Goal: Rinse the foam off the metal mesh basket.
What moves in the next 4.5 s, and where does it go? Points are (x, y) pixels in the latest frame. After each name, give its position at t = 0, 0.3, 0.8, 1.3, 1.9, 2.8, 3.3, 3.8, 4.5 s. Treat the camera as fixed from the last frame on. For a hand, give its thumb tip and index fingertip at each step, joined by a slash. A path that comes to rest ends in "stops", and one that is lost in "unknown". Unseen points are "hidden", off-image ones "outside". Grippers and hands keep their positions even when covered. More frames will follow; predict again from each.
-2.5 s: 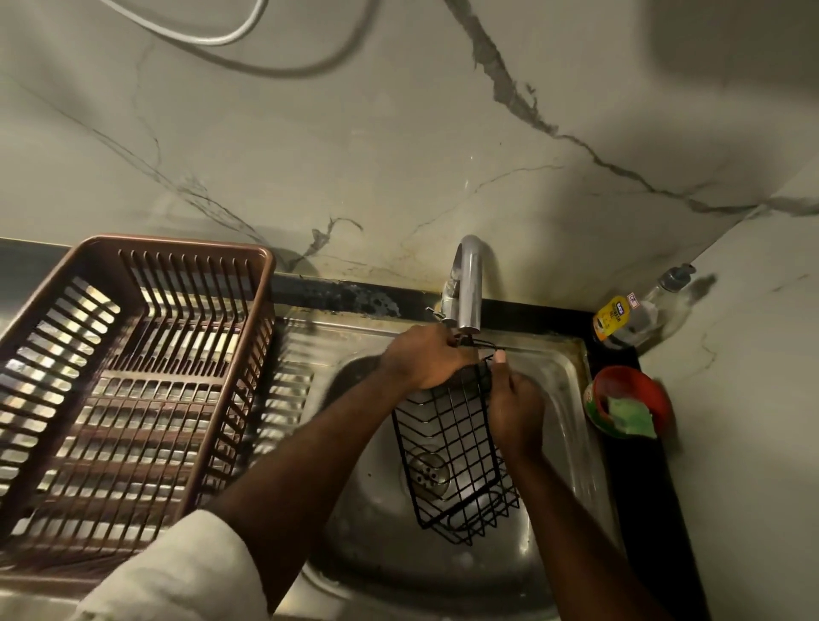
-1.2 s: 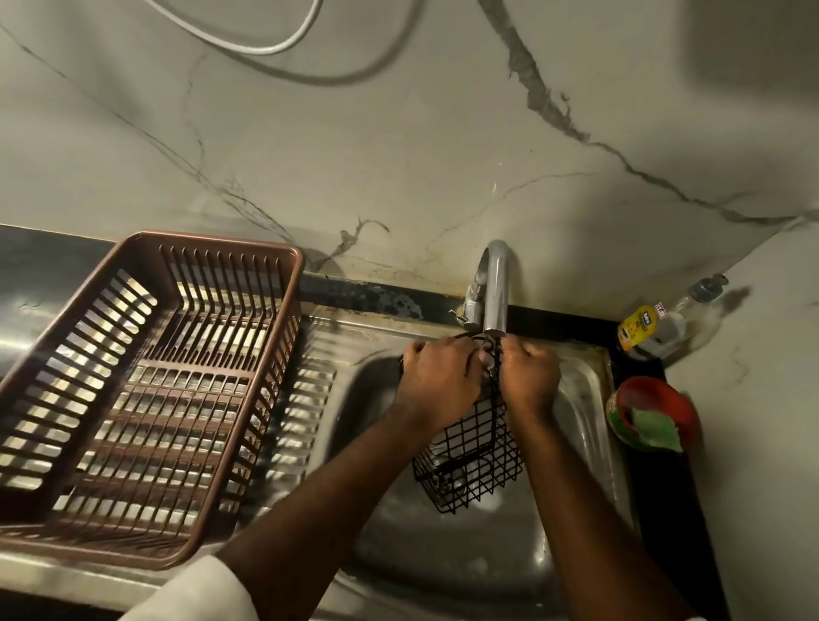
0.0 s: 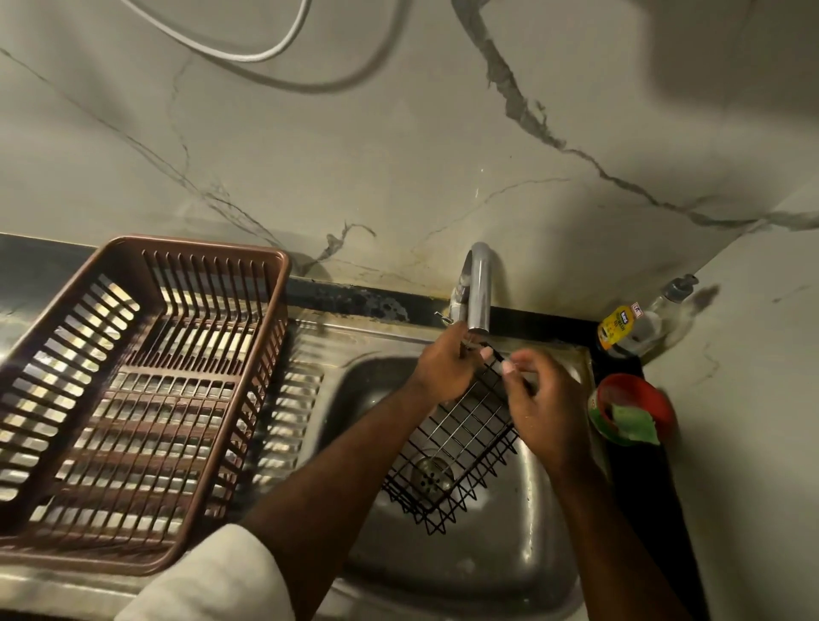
black wire mesh basket: (456, 435) (450, 436) (469, 420) (477, 410) (485, 407) (453, 403) (437, 392) (422, 399) (432, 405)
left hand: (488, 348)/(484, 342) (494, 349)/(491, 347) (492, 359)/(495, 348) (455, 356)/(446, 346) (453, 351)/(424, 326) (483, 374)/(467, 335) (473, 373)/(459, 346) (455, 373)/(451, 360) (471, 386)/(450, 356)
right hand: (509, 363)/(512, 359) (474, 400)/(484, 356) (503, 392)/(517, 388) (527, 387)/(542, 383) (542, 409)/(551, 405) (517, 442)/(519, 442) (482, 374)/(479, 360) (447, 356)/(443, 349) (449, 353)/(450, 356)

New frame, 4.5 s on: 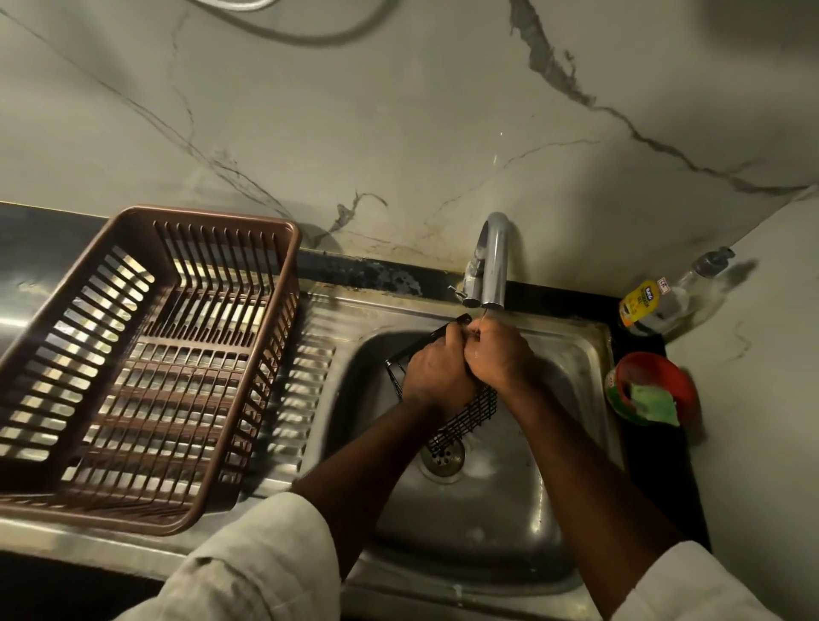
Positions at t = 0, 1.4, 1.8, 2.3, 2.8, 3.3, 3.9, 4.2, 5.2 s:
black wire mesh basket: (444, 382) (453, 394) (442, 389) (435, 384) (435, 373) (439, 371) (408, 360) (425, 381) (448, 397)
left hand: (484, 363)/(464, 333) (457, 366)/(422, 352) (431, 372)/(410, 356) (402, 367)/(403, 363) (415, 349)/(404, 347) (426, 355)/(398, 356) (407, 353)/(394, 355) (424, 369)/(393, 370) (437, 381)/(406, 382)
right hand: (463, 329)/(464, 333) (450, 316)/(457, 280) (459, 295)/(467, 269) (436, 317)/(443, 275) (462, 329)/(454, 299) (450, 316)/(452, 315) (427, 377)/(415, 324) (458, 337)/(450, 327) (468, 335)/(464, 325)

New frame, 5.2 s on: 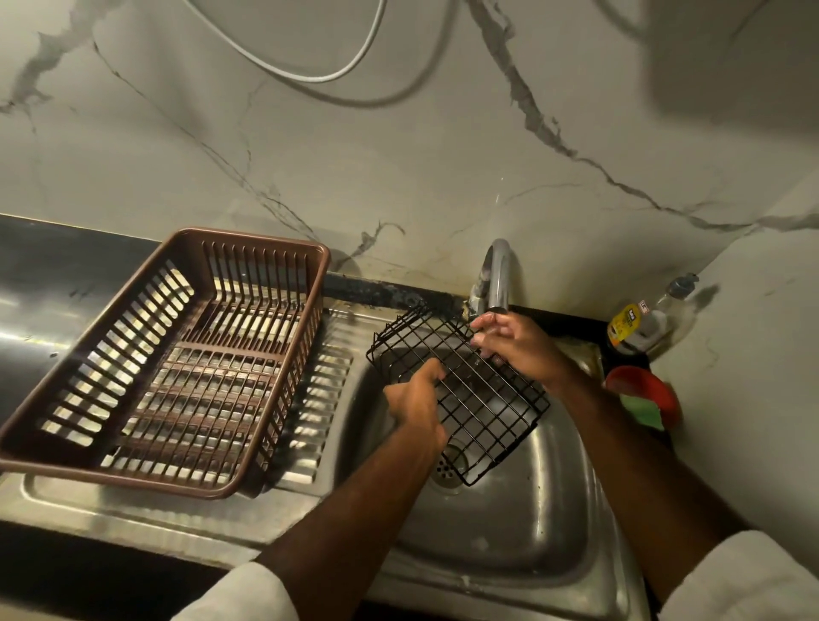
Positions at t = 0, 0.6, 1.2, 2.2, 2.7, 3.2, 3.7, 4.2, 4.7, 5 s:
black wire mesh basket: (458, 392) (455, 395) (451, 394) (454, 404) (451, 405) (452, 404) (454, 407) (482, 394) (486, 387) (494, 381)
left hand: (449, 376)/(420, 381) (448, 378)/(398, 378) (448, 385)/(413, 379) (438, 392)/(425, 378) (438, 396)/(410, 380) (442, 392)/(411, 372) (456, 387)/(442, 344) (488, 369)/(495, 323) (482, 332)/(483, 313) (485, 313)/(480, 323)
right hand: (475, 338)/(472, 330) (478, 324)/(475, 334) (442, 344)/(447, 297) (460, 315)/(460, 310) (458, 337)/(462, 318) (488, 335)/(477, 321) (479, 336)/(486, 315) (522, 317)/(535, 339) (509, 308)/(523, 340) (514, 295)/(520, 317)

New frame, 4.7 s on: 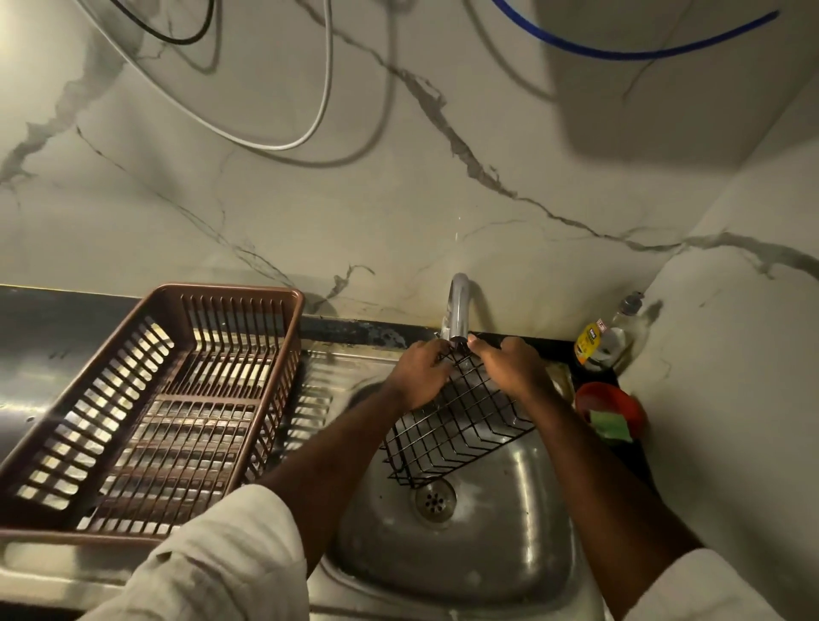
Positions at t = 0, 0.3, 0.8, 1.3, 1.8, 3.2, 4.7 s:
black wire mesh basket: (457, 414) (463, 407) (474, 397) (487, 406) (471, 411) (452, 413) (413, 407)
left hand: (449, 361)/(450, 342) (448, 343)/(446, 353) (452, 367)/(452, 352) (452, 357)/(446, 344) (487, 329)/(481, 370) (447, 365)/(434, 343) (446, 393)/(441, 338)
right hand: (471, 336)/(488, 365) (474, 324)/(483, 344) (507, 335)/(498, 354) (533, 350)/(522, 369) (526, 356)/(514, 377) (515, 378)/(532, 393) (435, 371)/(427, 359)

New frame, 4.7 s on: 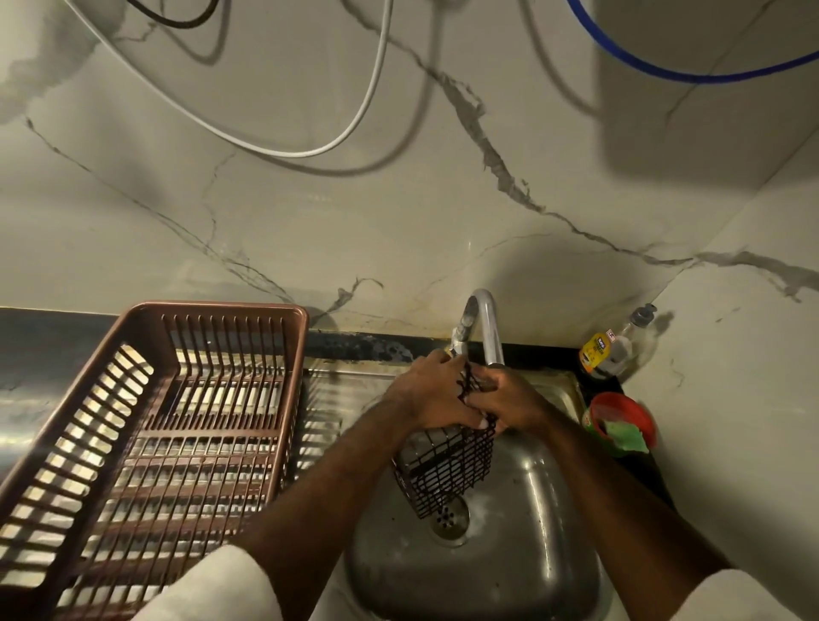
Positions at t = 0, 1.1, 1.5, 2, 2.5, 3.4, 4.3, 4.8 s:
black wire mesh basket: (447, 438) (449, 471) (443, 487) (458, 473) (457, 472) (444, 468) (439, 469) (440, 486)
left hand: (485, 424)/(468, 360) (454, 435)/(411, 376) (453, 444)/(431, 388) (446, 413)/(422, 386) (431, 413)/(420, 395) (397, 409)/(400, 414) (395, 411)/(381, 425) (393, 424)/(405, 433)
right hand: (467, 398)/(458, 385) (462, 368)/(455, 370) (452, 373)/(456, 395) (449, 366)/(444, 364) (454, 356)/(449, 368) (465, 358)/(451, 384) (458, 360)/(465, 339) (467, 431)/(467, 443)

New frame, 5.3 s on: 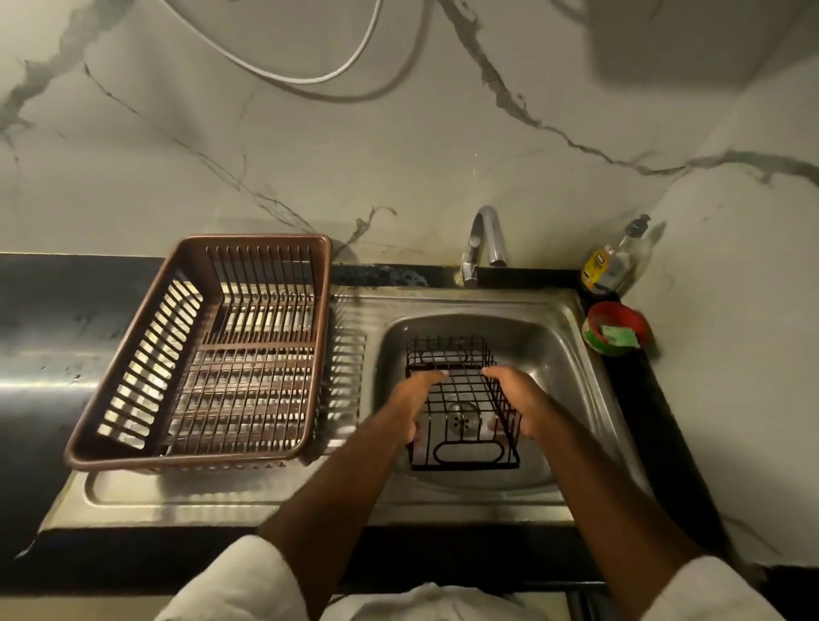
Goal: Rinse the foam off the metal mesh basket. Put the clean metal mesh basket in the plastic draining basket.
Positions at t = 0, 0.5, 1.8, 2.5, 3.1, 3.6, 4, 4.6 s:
black wire mesh basket: (461, 405) (461, 381) (460, 406) (474, 389) (478, 388) (479, 375) (458, 369) (476, 405)
left hand: (464, 367)/(443, 387) (455, 373)/(407, 367) (441, 383)/(474, 351) (430, 327)/(387, 294) (456, 347)/(405, 346) (445, 396)/(451, 382) (414, 348)/(448, 362) (441, 406)/(447, 405)
right hand: (482, 369)/(484, 384) (496, 361)/(490, 376) (475, 381)/(457, 336) (495, 350)/(495, 369) (497, 354)/(509, 381) (421, 406)/(431, 357) (498, 343)/(506, 335) (511, 383)/(503, 391)

